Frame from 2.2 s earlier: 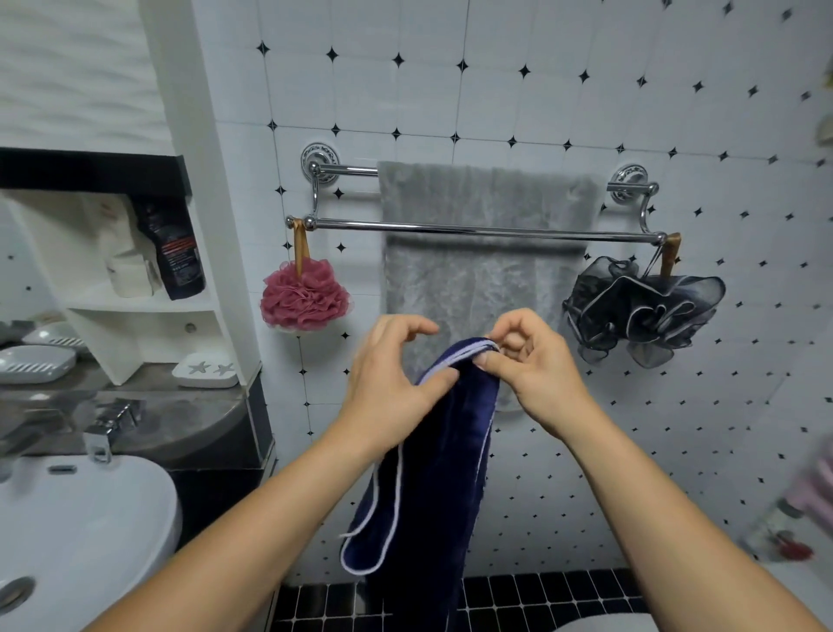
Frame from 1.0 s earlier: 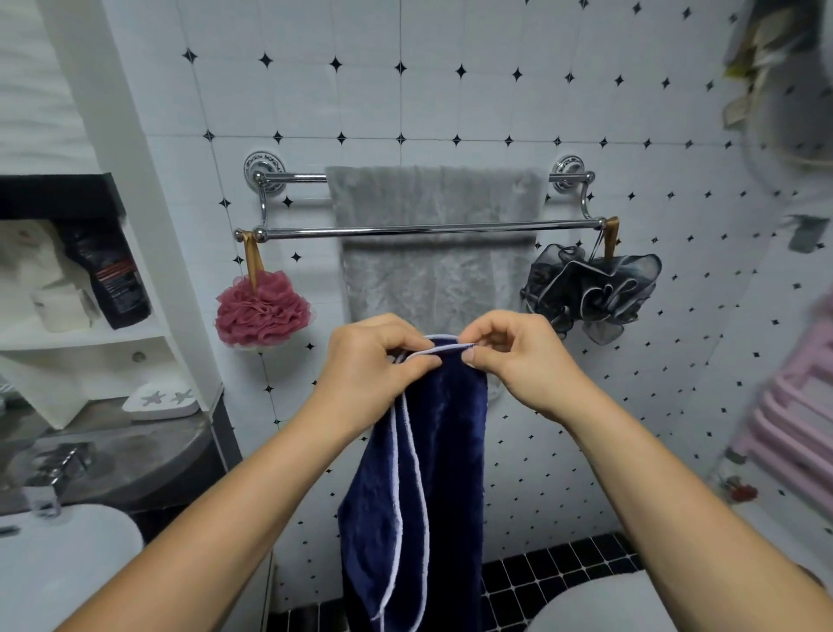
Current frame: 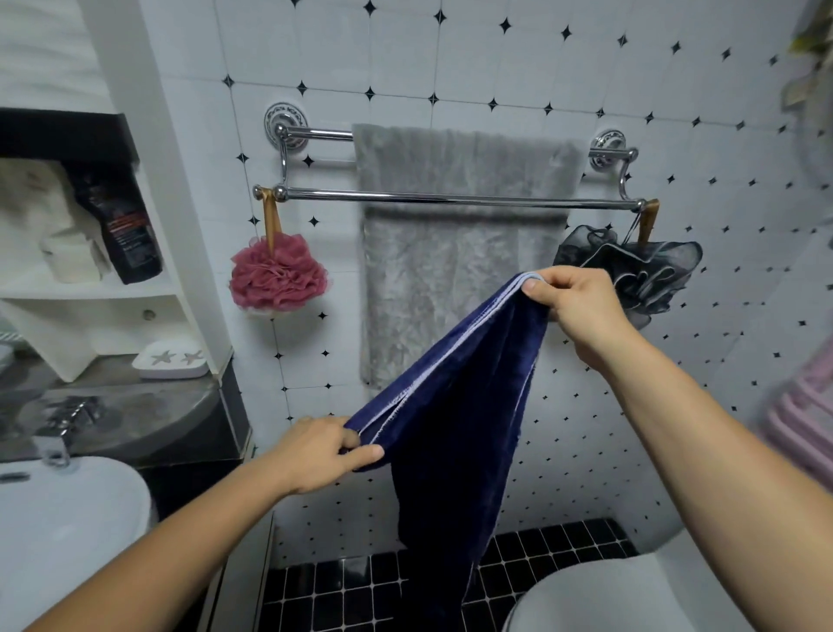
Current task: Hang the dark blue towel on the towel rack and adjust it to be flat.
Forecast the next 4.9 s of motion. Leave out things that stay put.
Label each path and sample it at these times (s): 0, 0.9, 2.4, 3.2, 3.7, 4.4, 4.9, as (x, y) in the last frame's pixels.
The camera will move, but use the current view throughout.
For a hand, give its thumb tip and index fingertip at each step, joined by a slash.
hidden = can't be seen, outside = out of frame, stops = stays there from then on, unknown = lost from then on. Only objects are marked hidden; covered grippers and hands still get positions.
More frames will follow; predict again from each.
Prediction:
dark blue towel: (456, 443) (502, 433) (463, 409) (423, 453) (389, 433) (471, 388) (476, 339)
left hand: (381, 449)/(348, 468) (475, 410)/(475, 385) (404, 416)/(408, 382) (340, 345)/(338, 345) (310, 280)/(300, 286) (380, 288)/(363, 286) (382, 257)/(381, 249)
right hand: (524, 286)/(519, 290) (564, 288)/(552, 287) (548, 248)/(537, 243) (568, 310)/(560, 310) (524, 366)/(531, 372) (568, 300)/(574, 308) (553, 240)/(556, 243)

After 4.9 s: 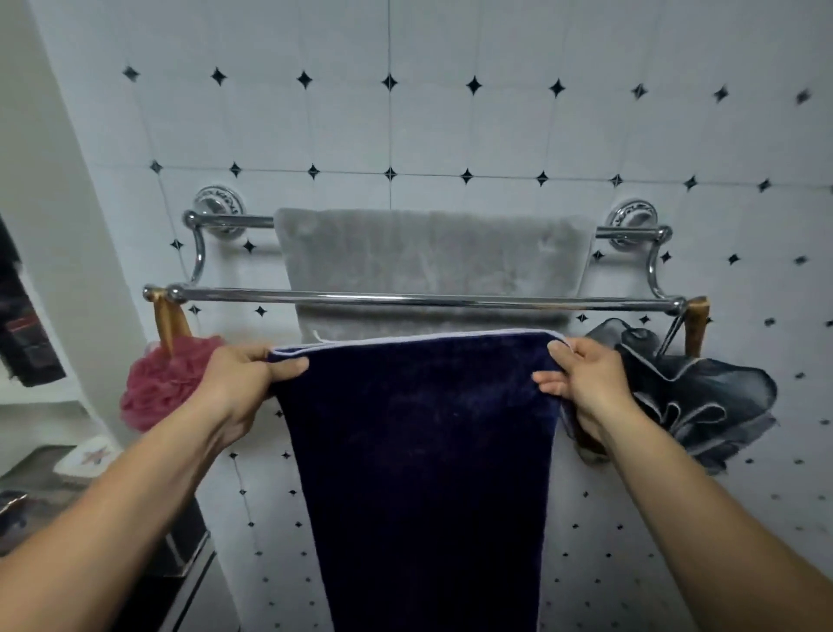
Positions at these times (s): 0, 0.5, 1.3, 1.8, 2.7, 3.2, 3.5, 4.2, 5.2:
dark blue towel: (423, 489) (425, 421) (404, 407) (406, 403) (417, 431) (443, 441) (423, 422) (386, 403) (415, 392)
left hand: (305, 366)/(305, 355) (310, 303)/(312, 292) (280, 269)/(295, 266) (315, 318)/(303, 274) (307, 358)/(307, 346) (344, 391)/(349, 382) (332, 323)/(341, 329) (318, 288)/(315, 284) (221, 257)/(285, 247)
right hand: (550, 343)/(552, 349) (552, 286)/(559, 285) (554, 273)/(566, 273) (551, 323)/(559, 281) (524, 333)/(520, 330) (534, 323)/(536, 313) (549, 334)/(551, 329) (530, 383)/(519, 371) (633, 260)/(559, 253)

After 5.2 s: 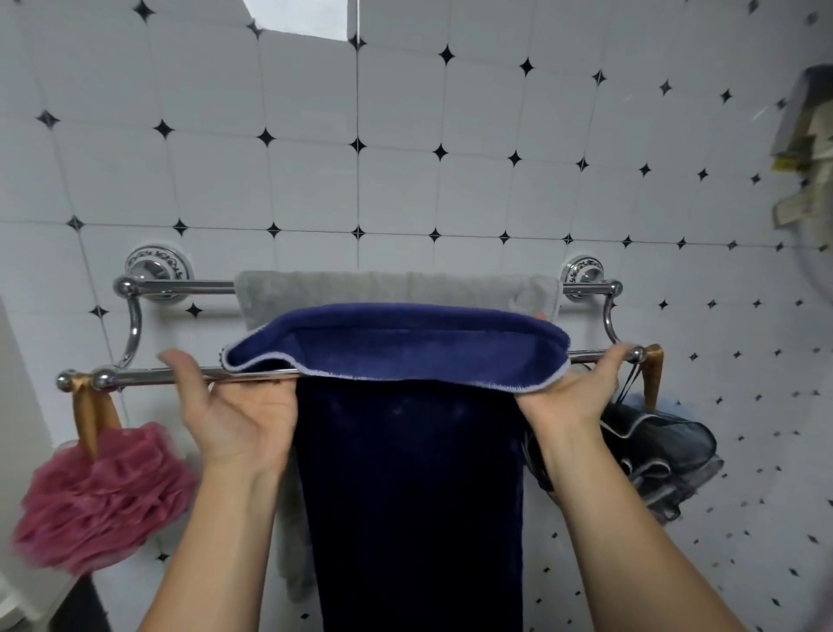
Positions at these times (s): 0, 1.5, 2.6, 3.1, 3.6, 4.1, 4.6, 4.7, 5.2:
dark blue towel: (410, 476) (411, 527) (369, 519) (390, 531) (393, 523) (393, 571) (389, 527) (387, 540) (373, 520)
left hand: (175, 340)/(251, 319) (266, 398)/(256, 421) outside (239, 580)/(242, 549) (223, 458)/(231, 457) (242, 413)/(235, 412) (168, 356)/(168, 384) (173, 372)/(171, 395) (194, 428)/(214, 415)
right hand: (607, 322)/(533, 312) (529, 391)/(552, 405) (517, 581)/(503, 536) (521, 390)/(501, 392) (535, 419)/(528, 408) (558, 415)/(530, 384) (553, 362)/(561, 366) (552, 377)/(550, 375) (525, 374)/(534, 377)

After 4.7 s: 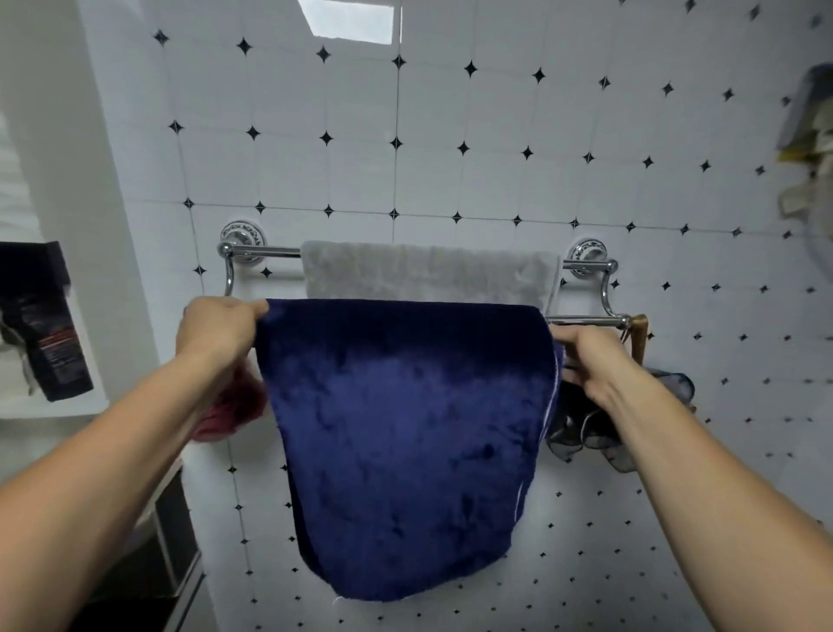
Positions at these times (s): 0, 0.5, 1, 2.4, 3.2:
dark blue towel: (406, 440) (396, 428) (396, 439) (427, 438) (416, 433)
left hand: (261, 308)/(258, 325) (271, 351)/(286, 343) (264, 363)/(276, 354) (303, 307)/(278, 329) (309, 398)/(309, 374)
right hand: (546, 333)/(543, 331) (523, 330)/(530, 333) (533, 357)/(547, 363) (548, 302)/(557, 313) (522, 386)/(532, 382)

